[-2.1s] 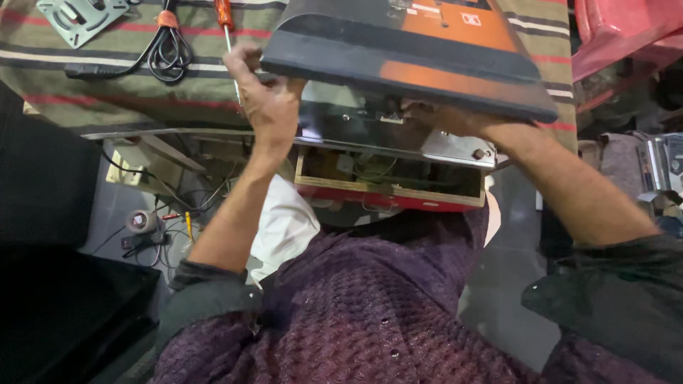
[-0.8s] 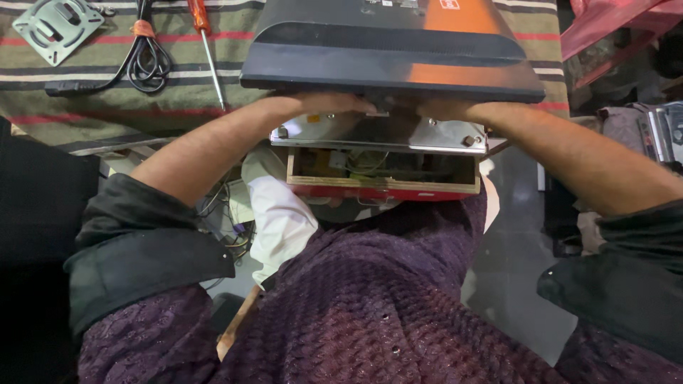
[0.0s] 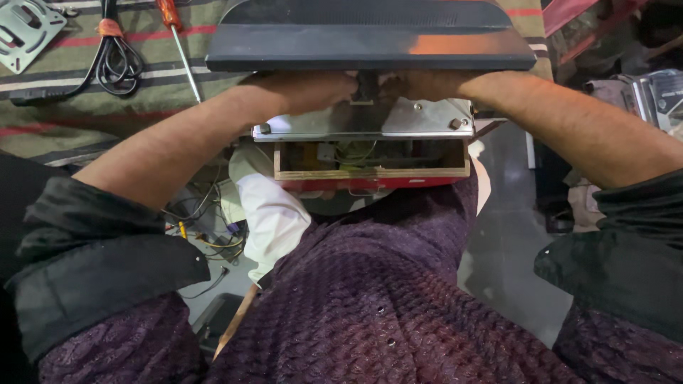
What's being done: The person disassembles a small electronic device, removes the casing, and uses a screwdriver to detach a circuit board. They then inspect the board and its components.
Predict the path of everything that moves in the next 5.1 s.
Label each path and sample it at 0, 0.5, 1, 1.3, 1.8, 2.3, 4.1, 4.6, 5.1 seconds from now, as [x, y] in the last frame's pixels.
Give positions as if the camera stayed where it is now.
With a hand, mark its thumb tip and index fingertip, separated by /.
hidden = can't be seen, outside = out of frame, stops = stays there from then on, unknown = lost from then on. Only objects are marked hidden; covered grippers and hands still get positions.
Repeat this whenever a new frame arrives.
black plastic monitor casing: [369, 23] [368, 25] [369, 23] [371, 26] [370, 25] [370, 24] outside outside outside
left hand: [350, 84]/[346, 80] [351, 86]/[344, 70] [350, 88]/[343, 60] [346, 89]/[339, 56] [346, 86]/[344, 58] [349, 84]/[345, 65] outside outside unknown
right hand: [388, 86]/[386, 59] [379, 84]/[375, 44] [371, 87]/[370, 30] [372, 84]/[377, 28] [375, 82]/[379, 33] [377, 71]/[387, 26] [460, 4]/[462, 2] outside outside

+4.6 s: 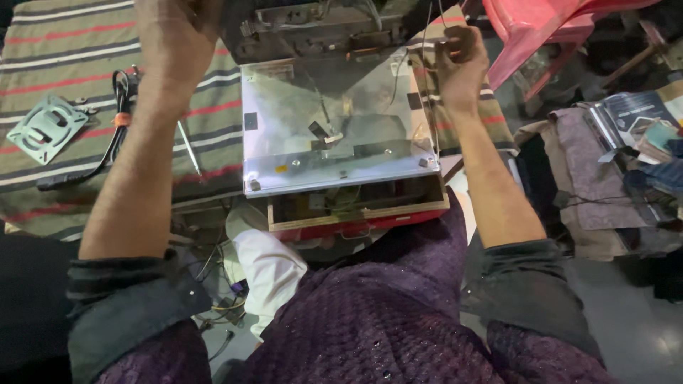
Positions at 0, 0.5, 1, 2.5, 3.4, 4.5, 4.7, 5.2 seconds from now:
black plastic monitor casing: [326, 23] outside outside [291, 80] [275, 92] [272, 77] stops
right hand: [437, 38]/[446, 30] [451, 26]/[454, 19] [452, 41]/[451, 31] [382, 68]/[384, 65] [372, 82]/[375, 74] [368, 80]/[369, 77] [367, 81]/[368, 74] [366, 82]/[368, 80]

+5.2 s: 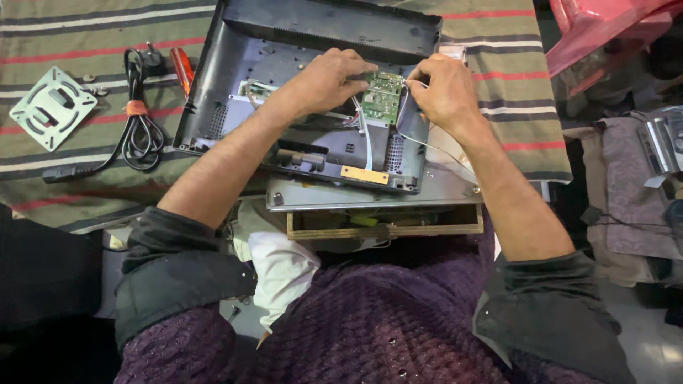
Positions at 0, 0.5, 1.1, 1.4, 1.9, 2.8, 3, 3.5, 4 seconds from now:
black plastic monitor casing: [309, 91] [309, 91] [309, 91] [309, 91] [309, 91] [322, 94] [309, 96] [293, 75] [143, 46]
silver LCD panel: [443, 171] [443, 171] [443, 171] [443, 171] [443, 171] [443, 171] [443, 171] [443, 171] [377, 136]
left hand: [364, 88]/[375, 69] [365, 90]/[374, 66] [366, 90]/[373, 65] [364, 90]/[373, 65] [359, 83]/[368, 65] [260, 51]/[252, 23] [205, 66]/[189, 60] [190, 57]/[194, 64] [66, 28]/[79, 59]
right hand: [411, 84]/[414, 82] [408, 82]/[409, 81] [414, 74]/[417, 72] [416, 80]/[411, 68] [407, 90]/[412, 87] [526, 63]/[524, 66] [555, 75]/[559, 72] [492, 198]/[489, 205] [393, 178]/[391, 165]

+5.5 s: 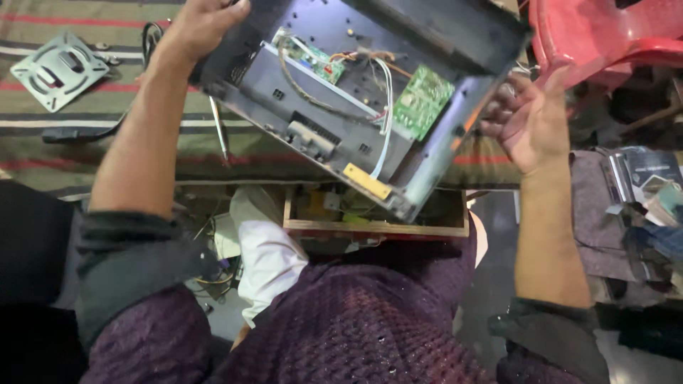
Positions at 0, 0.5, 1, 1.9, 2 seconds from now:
black plastic monitor casing: [363, 85] [377, 85] [402, 87] [380, 85] [380, 85]
right hand: [560, 78]/[502, 80] [463, 181]/[457, 163] [439, 177]/[439, 158] [480, 138]/[490, 120] [494, 121]/[505, 104]

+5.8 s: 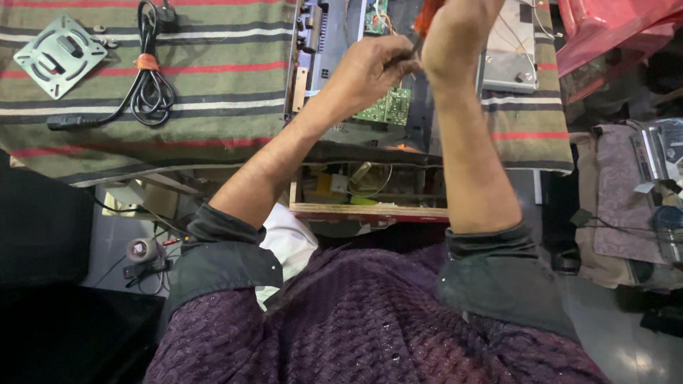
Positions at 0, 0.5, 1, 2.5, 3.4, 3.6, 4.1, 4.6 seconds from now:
orange-handled screwdriver: hidden hidden [427, 36] [405, 27] [377, 21] [378, 19] [369, 28] [384, 27]
left hand: [417, 65]/[412, 60] [417, 63]/[408, 62] [419, 68]/[416, 65] [259, 76]/[234, 59] [375, 77]/[366, 75] [369, 75]/[362, 72] [369, 90]/[361, 75] [354, 90]/[352, 81]

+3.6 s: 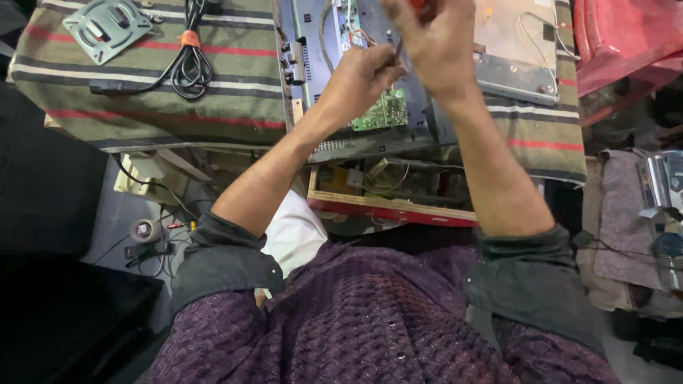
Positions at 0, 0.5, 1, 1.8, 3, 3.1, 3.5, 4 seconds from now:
orange-handled screwdriver: [412, 21] [404, 29] [418, 29] [404, 51] [442, 76] [439, 76] [419, 84] [428, 81]
left hand: [402, 70]/[395, 68] [400, 85]/[393, 70] [384, 86]/[383, 77] [332, 97]/[339, 105] [358, 109]/[359, 108] [367, 109]/[369, 110] [394, 115]/[401, 113] [400, 122]/[401, 112]
right hand: [396, 7]/[405, 20] [389, 33]/[394, 40] [410, 3]/[422, 1] [405, 18]/outside [450, 47]/[524, 12] [448, 46]/[521, 14] [415, 70]/[461, 33] [476, 34]/[435, 35]

